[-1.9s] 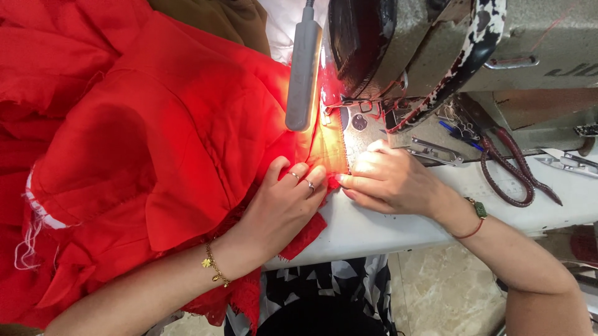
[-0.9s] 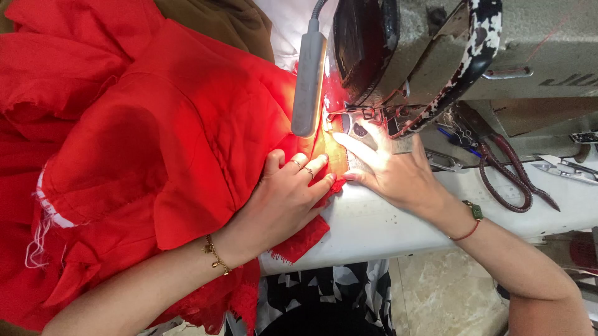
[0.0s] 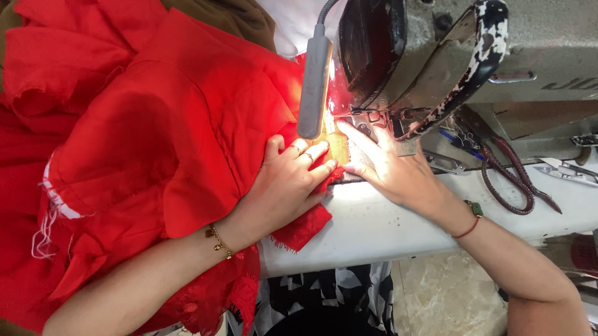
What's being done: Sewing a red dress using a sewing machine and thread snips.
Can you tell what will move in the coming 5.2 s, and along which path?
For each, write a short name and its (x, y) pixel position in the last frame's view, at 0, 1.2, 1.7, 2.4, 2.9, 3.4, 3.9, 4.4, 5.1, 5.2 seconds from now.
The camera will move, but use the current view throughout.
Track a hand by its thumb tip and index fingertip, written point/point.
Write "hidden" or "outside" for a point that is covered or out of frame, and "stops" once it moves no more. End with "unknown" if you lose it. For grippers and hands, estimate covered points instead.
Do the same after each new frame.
red dress: (161, 140) (162, 139) (162, 138) (166, 139) (160, 138) (163, 138) (162, 132) (166, 132) (168, 134) (172, 132)
left hand: (327, 195)/(332, 165) (327, 154)/(319, 142) (320, 140)/(315, 109) (313, 182)/(319, 165) (313, 180)/(325, 153) (314, 179)/(328, 152) (312, 164)/(328, 142) (310, 156)/(326, 138) (324, 154)/(323, 146) (325, 144)/(322, 135)
right hand: (345, 170)/(344, 126) (340, 138)/(338, 132) (335, 144)/(339, 131) (349, 174)/(341, 155) (349, 175)/(342, 161) (343, 186)/(340, 158) (339, 196)/(337, 147) (341, 190)/(336, 142) (343, 170)/(340, 138) (343, 161)/(341, 134)

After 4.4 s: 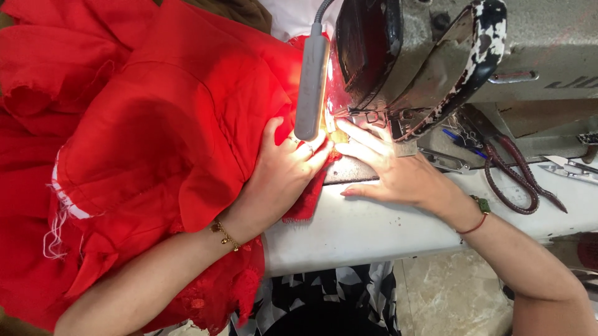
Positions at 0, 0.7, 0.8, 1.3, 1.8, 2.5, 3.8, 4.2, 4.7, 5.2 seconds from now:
red dress: (165, 143) (167, 144) (171, 143) (168, 138) (167, 137) (168, 137) (168, 136) (167, 135) (166, 138) (172, 130)
left hand: (311, 162)/(326, 143) (325, 159)/(324, 151) (326, 149)/(323, 140) (329, 152)/(324, 130) (328, 137)/(325, 126) (322, 138)/(320, 122) (319, 164)/(325, 146) (318, 158)/(325, 139) (332, 169)/(320, 161) (321, 122)/(317, 117)
right hand: (343, 195)/(337, 147) (345, 175)/(340, 142) (345, 166)/(342, 139) (344, 133)/(340, 129) (343, 136)/(339, 128) (339, 135)/(339, 130) (351, 162)/(344, 141) (349, 160)/(343, 138) (358, 154)/(352, 139) (350, 142)/(348, 121)

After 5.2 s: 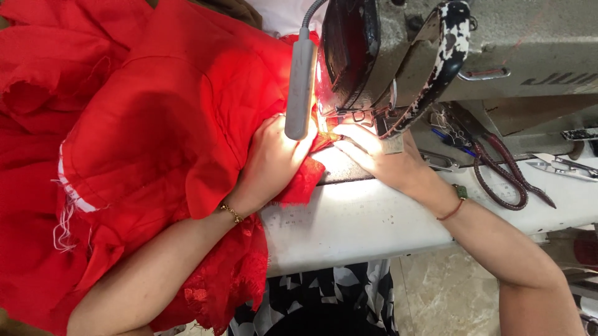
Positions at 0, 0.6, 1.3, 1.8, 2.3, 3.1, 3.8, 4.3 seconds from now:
left hand: (313, 131)/(308, 126) (323, 153)/(308, 138) (327, 185)/(312, 181) (325, 188)/(313, 172) (317, 189)/(314, 170) (325, 187)/(319, 156) (326, 184)/(316, 148) (326, 175)/(312, 152)
right hand: (342, 149)/(340, 129) (344, 137)/(343, 126) (342, 149)/(343, 134) (343, 168)/(335, 157) (342, 171)/(337, 164) (341, 163)/(330, 145) (342, 161)/(333, 143) (346, 159)/(334, 143)

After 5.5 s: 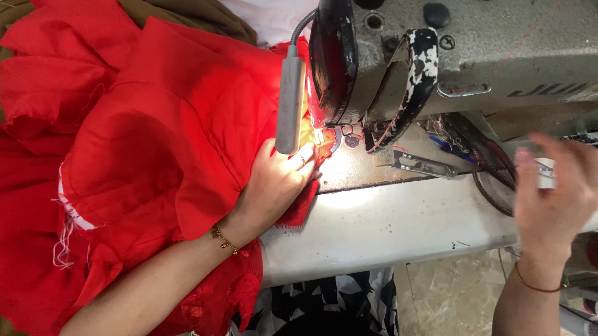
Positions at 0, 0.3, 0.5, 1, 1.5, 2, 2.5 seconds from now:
left hand: (316, 173)/(307, 159) (314, 172)/(305, 163) (312, 170)/(304, 165) (296, 164)/(300, 157) (302, 163)/(307, 152) (310, 169)/(312, 158) (301, 164)/(305, 154)
right hand: (523, 157)/(532, 148) (549, 160)/(580, 147) (548, 159)/(575, 148) (547, 164)/(571, 146) (549, 179)/(547, 157) (550, 178)/(547, 154) (544, 171)/(572, 150)

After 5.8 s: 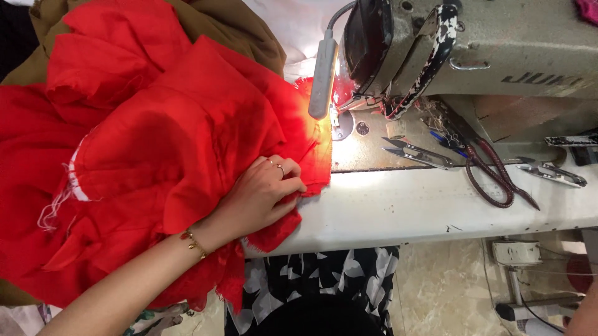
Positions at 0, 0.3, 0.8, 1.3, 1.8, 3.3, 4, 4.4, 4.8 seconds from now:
red dress: (168, 154) (157, 155) (170, 161) (176, 164) (175, 165) (160, 166) (162, 168) (150, 185) (149, 195)
metal thread snips with dark blades: (419, 154) (419, 154) (411, 157) (350, 180) (346, 179) (343, 187) (332, 195) (366, 174) (333, 161)
left hand: (300, 202)/(298, 193) (321, 185)/(311, 163) (325, 186)/(343, 140) (325, 191)/(336, 139) (309, 173)/(330, 140) (291, 174)/(289, 178) (297, 183)/(296, 168) (305, 258)/(297, 190) (305, 248)/(297, 219)

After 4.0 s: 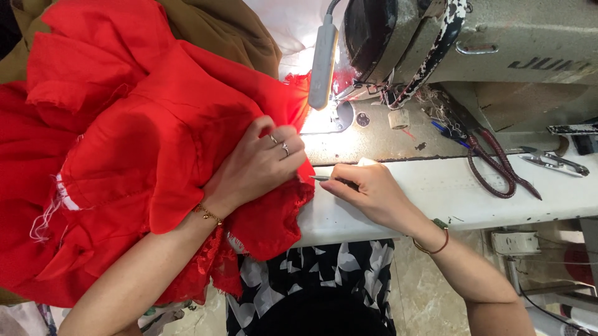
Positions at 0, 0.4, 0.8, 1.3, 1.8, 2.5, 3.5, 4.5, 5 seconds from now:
red dress: (159, 157) (147, 175) (146, 184) (149, 177) (154, 165) (160, 171) (161, 173) (168, 178) (182, 172)
metal thread snips with dark blades: (335, 181) (368, 159) (334, 147) (345, 138) (353, 132) (341, 131) (336, 135) (367, 152) (362, 181)
left hand: (298, 169)/(296, 153) (308, 244)/(298, 177) (308, 235)/(299, 205) (302, 164)/(291, 157) (322, 149)/(311, 151) (314, 129)/(305, 133) (309, 114)/(311, 121) (299, 132)/(297, 121) (312, 137)/(307, 147)
right hand: (327, 184)/(340, 187) (353, 168)/(359, 157) (337, 154)/(334, 141) (336, 144)/(341, 135) (346, 136)/(349, 124) (345, 136)/(345, 124) (338, 145)/(336, 133) (352, 159)/(352, 163) (366, 158)/(353, 147)

